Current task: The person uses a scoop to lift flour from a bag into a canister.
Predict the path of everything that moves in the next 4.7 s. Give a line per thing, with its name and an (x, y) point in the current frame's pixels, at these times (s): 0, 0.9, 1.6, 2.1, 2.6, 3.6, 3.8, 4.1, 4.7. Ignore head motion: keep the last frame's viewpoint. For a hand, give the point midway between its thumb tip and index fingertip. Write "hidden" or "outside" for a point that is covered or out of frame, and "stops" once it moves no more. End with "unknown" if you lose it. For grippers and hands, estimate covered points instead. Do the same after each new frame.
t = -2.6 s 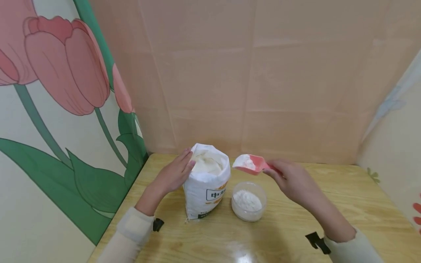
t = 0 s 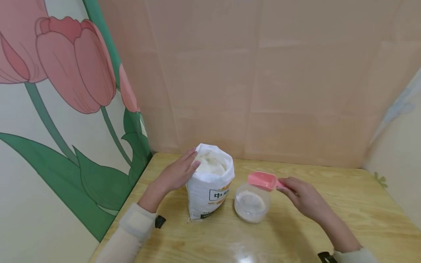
pink plastic scoop: (265, 181) (239, 158) (222, 165) (207, 169) (203, 169) (218, 161) (218, 159) (219, 160) (222, 160)
right hand: (283, 187) (257, 163) (240, 167) (222, 172) (217, 171) (234, 163) (235, 161) (236, 164) (239, 164)

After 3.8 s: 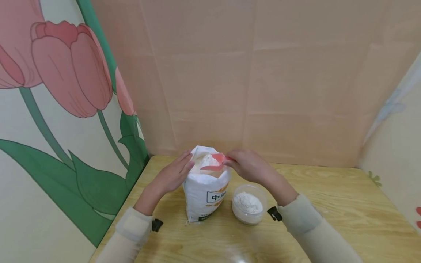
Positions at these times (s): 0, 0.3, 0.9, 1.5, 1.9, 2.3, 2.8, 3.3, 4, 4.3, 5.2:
pink plastic scoop: (215, 162) (216, 163) (219, 163) (243, 166) (254, 170) (261, 181) (263, 193) (262, 194) stops
right hand: (232, 164) (233, 167) (235, 167) (261, 172) (274, 177) (279, 189) (280, 199) (280, 198) (277, 196) stops

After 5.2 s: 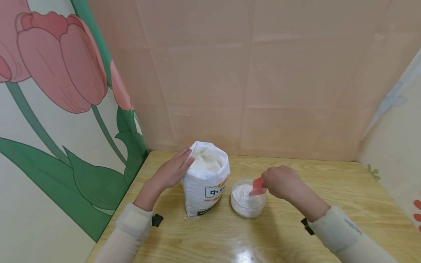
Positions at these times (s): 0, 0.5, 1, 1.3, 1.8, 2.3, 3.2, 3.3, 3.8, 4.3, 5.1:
pink plastic scoop: (259, 186) (257, 186) (257, 180) (256, 179) (251, 163) (237, 155) (214, 161) (213, 163) (197, 163) (195, 164) (210, 157)
right hand: (275, 189) (275, 188) (275, 185) (274, 184) (271, 172) (256, 161) (232, 164) (230, 164) (211, 164) (205, 165) (228, 160)

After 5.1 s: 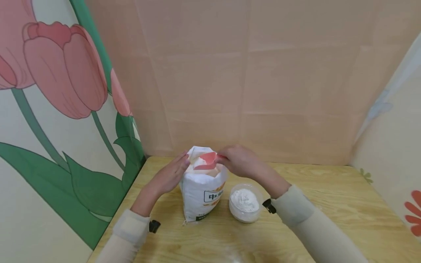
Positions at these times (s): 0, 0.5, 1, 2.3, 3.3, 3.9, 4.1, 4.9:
pink plastic scoop: (208, 161) (223, 157) (244, 161) (256, 190) (253, 188) (254, 173) (254, 168) (222, 159)
right hand: (225, 164) (241, 161) (263, 166) (272, 193) (270, 192) (272, 179) (272, 175) (241, 163)

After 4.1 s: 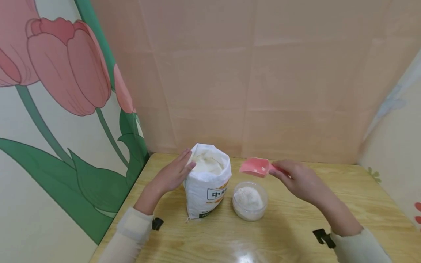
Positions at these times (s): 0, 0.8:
pink plastic scoop: (258, 167) (226, 158)
right hand: (276, 174) (245, 163)

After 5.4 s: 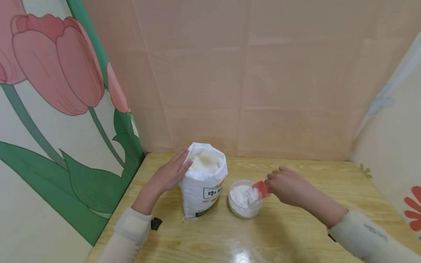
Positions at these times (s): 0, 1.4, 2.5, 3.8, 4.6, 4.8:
pink plastic scoop: (260, 191) (258, 168) (217, 159) (208, 168) (205, 160) (209, 155)
right hand: (280, 191) (278, 174) (235, 162) (218, 167) (224, 163) (228, 160)

